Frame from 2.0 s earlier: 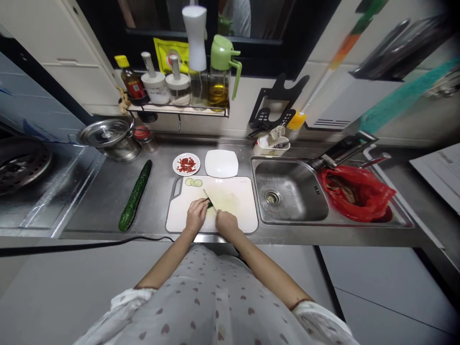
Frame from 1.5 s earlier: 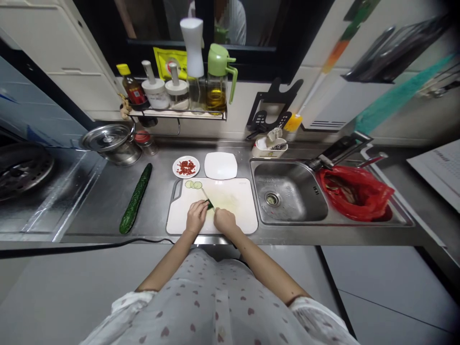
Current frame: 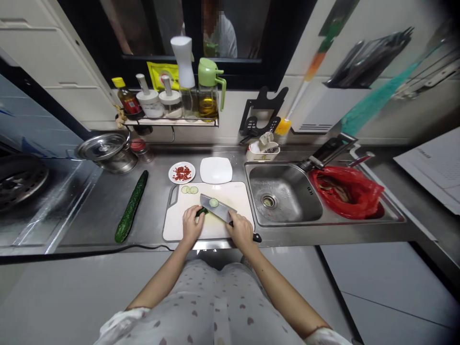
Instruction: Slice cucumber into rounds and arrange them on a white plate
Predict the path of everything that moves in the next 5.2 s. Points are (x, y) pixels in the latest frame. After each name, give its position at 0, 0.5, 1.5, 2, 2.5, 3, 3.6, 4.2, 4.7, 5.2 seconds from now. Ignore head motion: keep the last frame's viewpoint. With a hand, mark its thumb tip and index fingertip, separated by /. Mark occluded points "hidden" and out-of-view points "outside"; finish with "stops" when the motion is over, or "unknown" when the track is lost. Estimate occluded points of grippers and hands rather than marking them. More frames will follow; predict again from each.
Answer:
kitchen knife with black handle: (219, 209) (224, 214) (234, 212) (233, 213) (234, 212) (229, 208) (224, 205) (209, 209) stops
round cucumber slice: (213, 202) (215, 207) (197, 191) stops
left hand: (202, 213)/(202, 208) (215, 206)/(215, 201) (194, 192)/(192, 189) (196, 194)/(196, 192) (195, 192)/(197, 190) (195, 192)/(197, 189) (200, 208)/(202, 206) (202, 211)/(205, 208) stops
right hand: (228, 223)/(229, 211) (233, 227)/(232, 213) (245, 226)/(246, 217) (243, 225)/(245, 217) (243, 225)/(244, 217) (239, 221)/(240, 218) (231, 217)/(231, 219) (220, 221)/(219, 222) stops

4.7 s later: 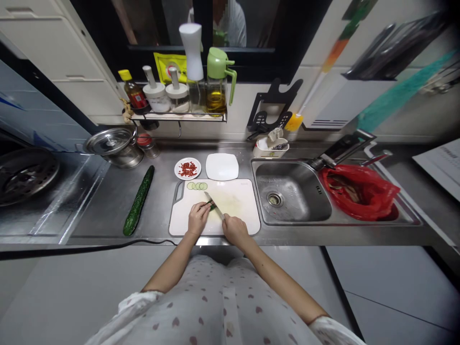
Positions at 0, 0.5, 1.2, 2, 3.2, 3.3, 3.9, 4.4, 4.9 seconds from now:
right hand: (225, 220)/(224, 220) (224, 219)/(223, 220) (225, 223)/(224, 222) (220, 214)/(218, 213) (223, 221)/(221, 220) (226, 224)/(224, 224) (221, 219)/(218, 217) (226, 223)/(223, 222) (224, 221)/(221, 219)

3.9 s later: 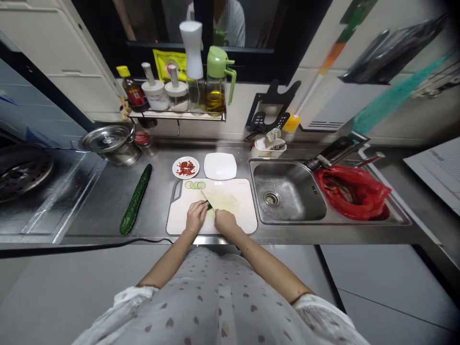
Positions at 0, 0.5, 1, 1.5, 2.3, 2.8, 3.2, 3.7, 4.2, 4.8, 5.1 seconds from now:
kitchen knife with black handle: (208, 201) (212, 206) (210, 203) (209, 201) (212, 206) (210, 204) (207, 199) (212, 207) (217, 214) (220, 209) (214, 203)
right hand: (219, 217)/(216, 216) (224, 222)/(220, 221) (221, 219)/(218, 218) (221, 218)/(217, 216) (224, 223)/(220, 222) (222, 220)/(218, 218) (218, 215)/(215, 213) (224, 225)/(221, 223) (230, 232)/(227, 231) (232, 224)/(230, 224) (224, 216)/(223, 216)

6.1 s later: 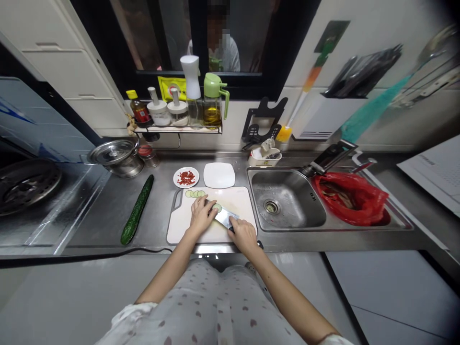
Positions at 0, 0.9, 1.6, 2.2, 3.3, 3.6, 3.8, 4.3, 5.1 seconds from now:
kitchen knife with black handle: (225, 217) (233, 212) (234, 212) (233, 211) (227, 212) (220, 213) (219, 212) (218, 212) (211, 214)
round cucumber slice: (217, 207) (211, 201) (203, 194) stops
left hand: (216, 209)/(216, 202) (207, 201)/(208, 200) (199, 194)/(199, 191) (202, 196)/(201, 192) (204, 215)/(205, 212) stops
right hand: (230, 230)/(230, 219) (242, 228)/(242, 220) (243, 228)/(244, 220) (242, 228)/(243, 221) (236, 226)/(235, 223) (230, 227)/(230, 228) (229, 226)/(229, 227) (228, 225)/(228, 226) (222, 228)/(221, 228)

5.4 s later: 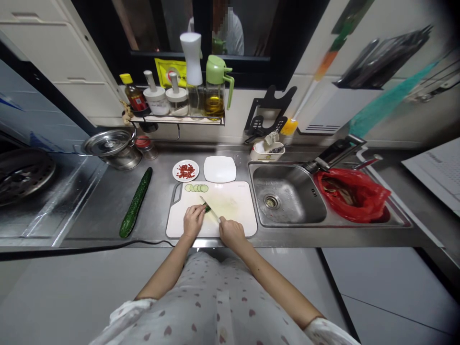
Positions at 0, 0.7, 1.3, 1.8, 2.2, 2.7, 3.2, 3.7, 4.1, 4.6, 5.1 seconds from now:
kitchen knife with black handle: (210, 209) (209, 206) (207, 206) (207, 206) (206, 204) (207, 207) (204, 202) (207, 206) stops
right hand: (223, 224)/(222, 223) (222, 225)/(218, 223) (221, 224)/(218, 222) (221, 223)/(217, 221) (219, 221)/(215, 218) (221, 223)/(216, 221) (216, 217)/(212, 215) (220, 222)/(216, 221) stops

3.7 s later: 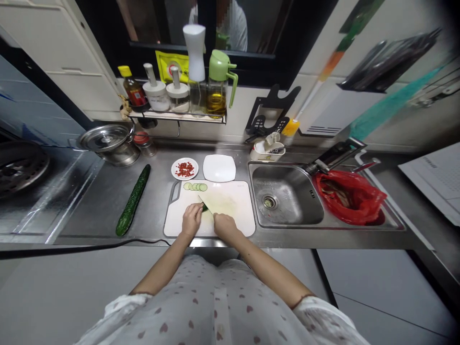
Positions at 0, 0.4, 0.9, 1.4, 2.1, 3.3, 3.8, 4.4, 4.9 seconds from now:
kitchen knife with black handle: (206, 205) (205, 203) (206, 206) (206, 205) (210, 209) (207, 205) (213, 214) (218, 208) (221, 210)
left hand: (201, 209)/(205, 205) (202, 208)/(205, 205) (202, 208)/(205, 206) (202, 208)/(205, 206) (201, 208)/(205, 206) (201, 208)/(205, 205) (201, 209)/(204, 205) (198, 207)/(198, 200) (208, 204)/(207, 194)
right hand: (219, 222)/(215, 220) (217, 219)/(213, 217) (220, 223)/(216, 222) (218, 220)/(214, 219) (222, 227)/(219, 225) (218, 221)/(215, 218) (224, 228)/(222, 227) (230, 221)/(229, 218) (230, 223)/(231, 211)

